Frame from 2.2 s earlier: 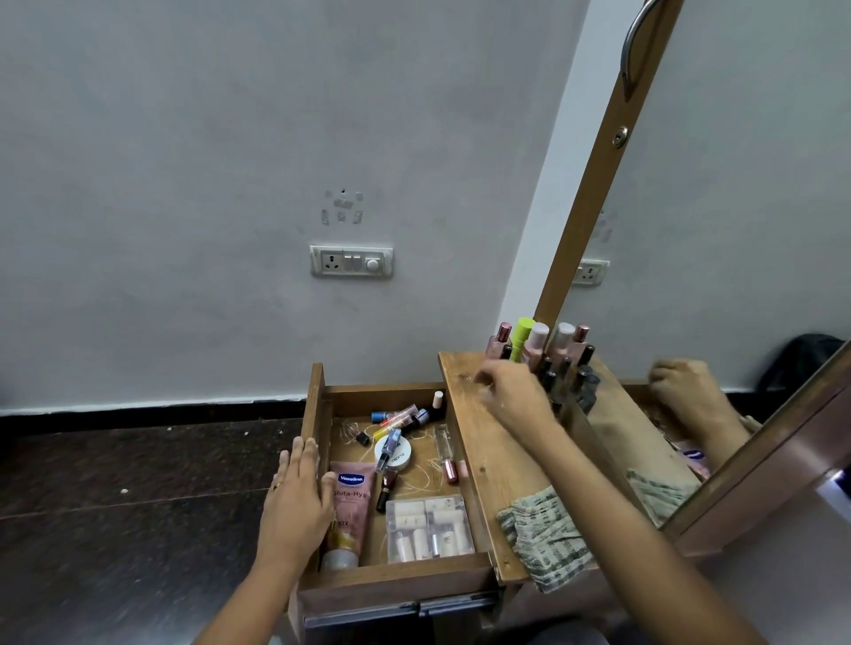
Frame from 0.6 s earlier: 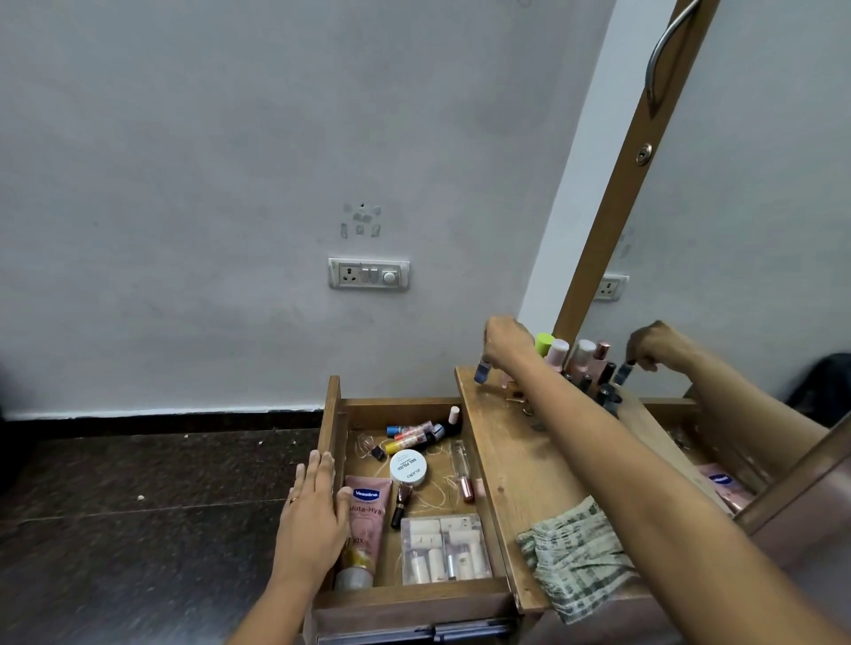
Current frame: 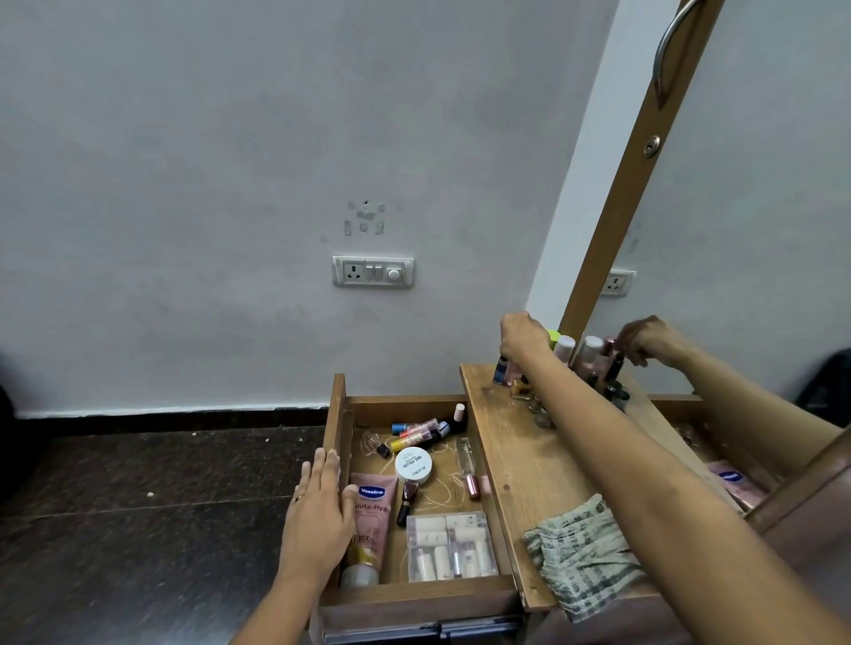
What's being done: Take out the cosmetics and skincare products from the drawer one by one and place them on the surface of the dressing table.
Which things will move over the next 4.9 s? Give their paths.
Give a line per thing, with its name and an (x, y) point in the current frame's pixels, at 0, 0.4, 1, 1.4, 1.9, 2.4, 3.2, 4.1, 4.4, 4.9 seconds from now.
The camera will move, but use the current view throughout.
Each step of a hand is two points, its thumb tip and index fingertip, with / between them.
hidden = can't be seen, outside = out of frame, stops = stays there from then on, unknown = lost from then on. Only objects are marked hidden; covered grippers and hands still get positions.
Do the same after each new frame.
round white cream jar: (414, 464) (414, 464) (408, 460) (413, 465) (452, 397) (492, 399) (501, 400) stops
clear perfume bottle with rose cap: (468, 469) (468, 469) (468, 469) (468, 469) (468, 469) (468, 469) (468, 469) hidden hidden (429, 458)
right hand: (641, 357)/(637, 358) (544, 354)/(536, 350) (427, 478)/(398, 450) (427, 475)/(409, 444) (446, 411)/(463, 375) (497, 409)/(502, 395) (446, 477)/(450, 458) (448, 467)/(454, 459) (443, 452)/(447, 443) (429, 454)/(432, 440)

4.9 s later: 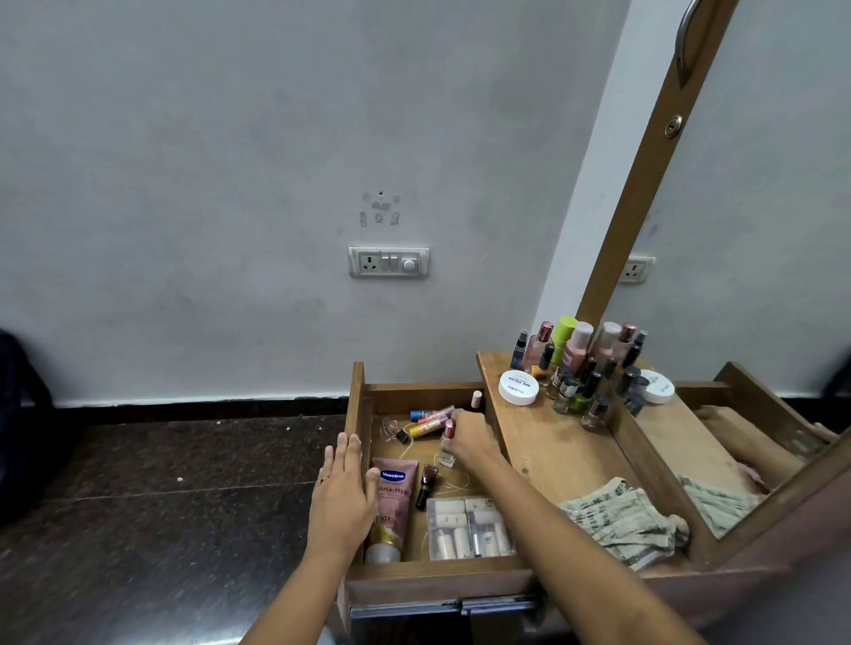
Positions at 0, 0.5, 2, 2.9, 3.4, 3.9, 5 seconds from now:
clear perfume bottle with rose cap: (448, 443) (450, 423) (559, 388) stops
dark nail polish with black cap: (425, 488) (425, 488) (425, 488) (422, 474) (443, 457) (518, 415) (538, 398)
right hand: (447, 440)/(450, 426) (443, 427)/(446, 419) (529, 406)/(544, 402) (410, 484)/(413, 475) (439, 463)/(439, 454) (507, 417)/(514, 418) (534, 411)/(544, 409)

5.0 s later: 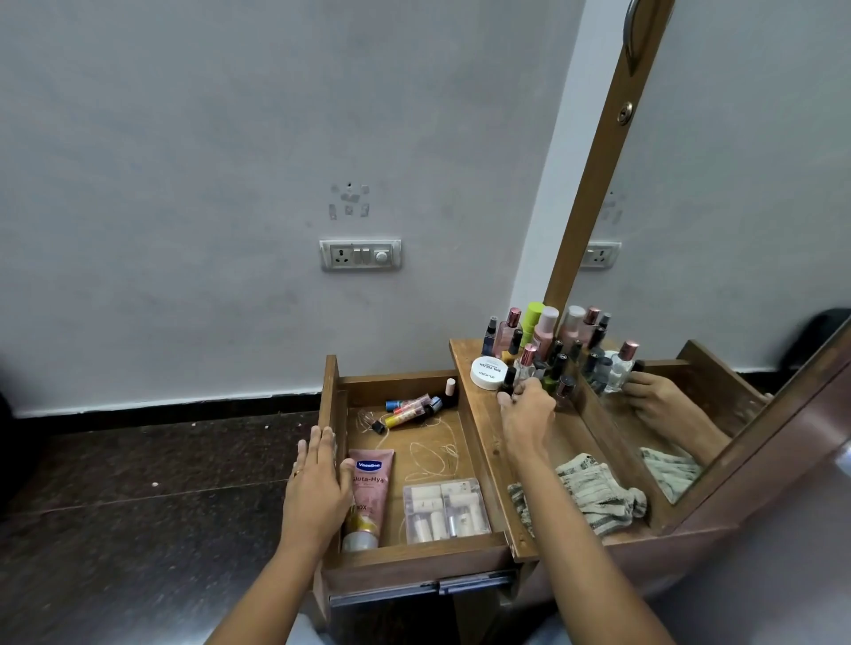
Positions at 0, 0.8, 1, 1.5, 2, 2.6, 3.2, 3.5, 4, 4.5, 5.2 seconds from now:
yellow lip balm tube: (403, 418) (403, 418) (403, 418) (394, 425) (440, 322) (444, 324) (469, 339) stops
pink and red lip balm tube: (412, 406) (412, 406) (412, 406) (412, 406) (412, 406) (412, 406) (412, 406) (412, 406) (412, 406) (412, 406) (395, 370)
right hand: (504, 395)/(513, 392) (383, 480)/(380, 478) (406, 434)/(396, 410) (406, 429)/(404, 418) (432, 336)/(443, 327) (453, 330)/(455, 314) (610, 308)/(609, 313) (610, 300)/(613, 312) (570, 325)/(568, 311) (406, 407)/(402, 390) (390, 368)/(403, 376)

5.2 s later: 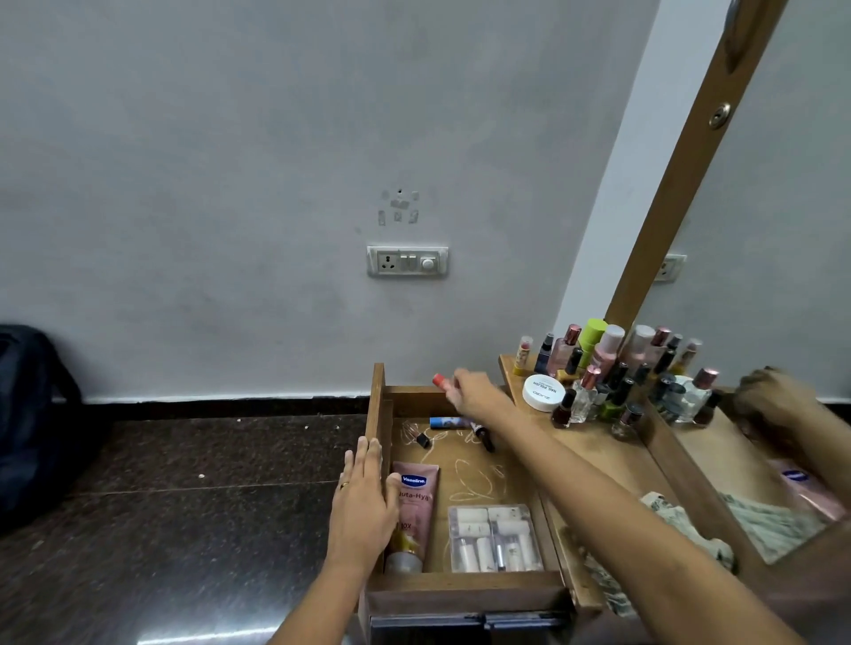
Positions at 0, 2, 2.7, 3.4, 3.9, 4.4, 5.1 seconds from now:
pink and red lip balm tube: (444, 384) (539, 362) stops
clear vial with black cap: (418, 436) (418, 436) (418, 435) (423, 391) (511, 340) (560, 341) (557, 357)
right hand: (439, 382)/(451, 391) (539, 344)/(540, 328) (425, 444)/(426, 432) (424, 400)/(422, 410) (492, 351)/(510, 320) (562, 337)/(556, 331) (563, 349)/(557, 341)

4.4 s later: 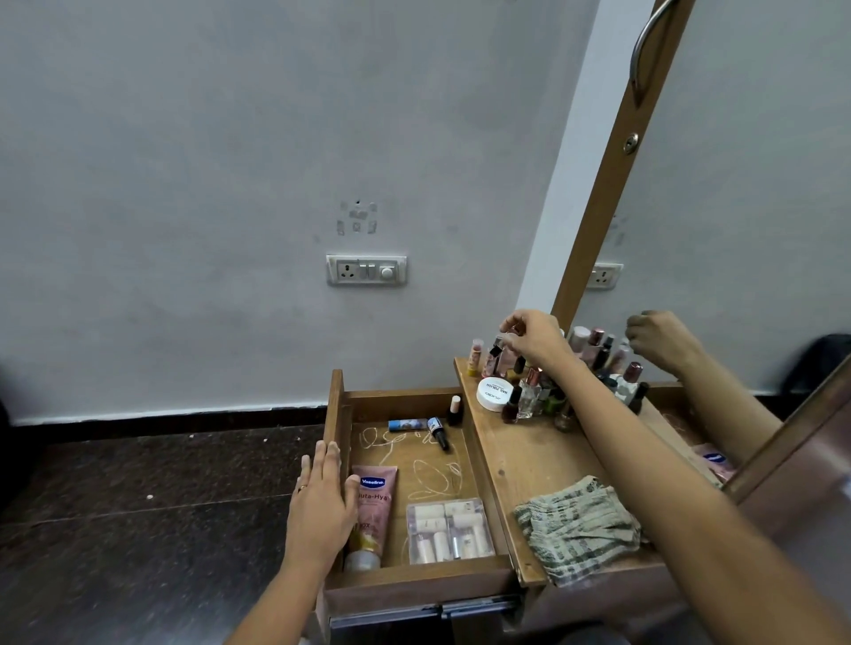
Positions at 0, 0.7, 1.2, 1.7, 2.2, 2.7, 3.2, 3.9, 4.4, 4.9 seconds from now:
clear vial with black cap: (505, 340) (504, 357) (503, 358) hidden hidden hidden hidden hidden hidden hidden
right hand: (508, 338)/(503, 333) (510, 349)/(506, 342) (500, 355)/(497, 350) (466, 345)/(461, 343) (440, 426)/(442, 414) (430, 416)/(431, 409) (450, 331)/(455, 321) (468, 352)/(475, 344) (457, 335)/(469, 326) (410, 409)/(407, 405)

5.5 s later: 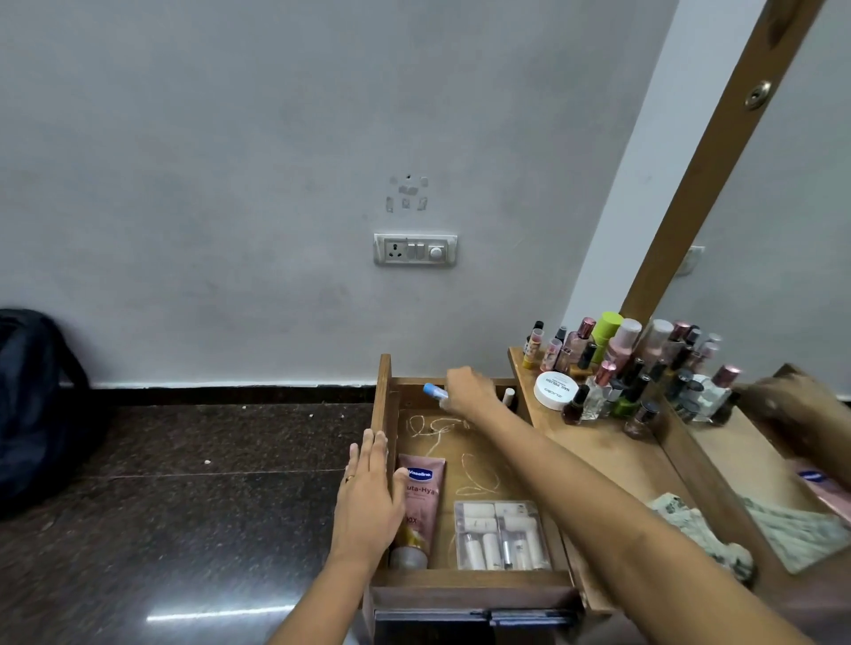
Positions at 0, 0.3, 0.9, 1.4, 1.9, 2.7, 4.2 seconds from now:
blue lip balm tube: (437, 392) (498, 367) (538, 363) stops
dark nail polish with pale cap: (508, 400) (508, 400) (508, 400) (508, 400) (495, 403) (476, 408) (619, 412)
right hand: (445, 399)/(451, 390) (502, 362)/(500, 354) (549, 348)/(538, 337) (550, 344)/(542, 335) (485, 400)/(482, 386) (489, 401)/(481, 390) (627, 402)/(624, 391)

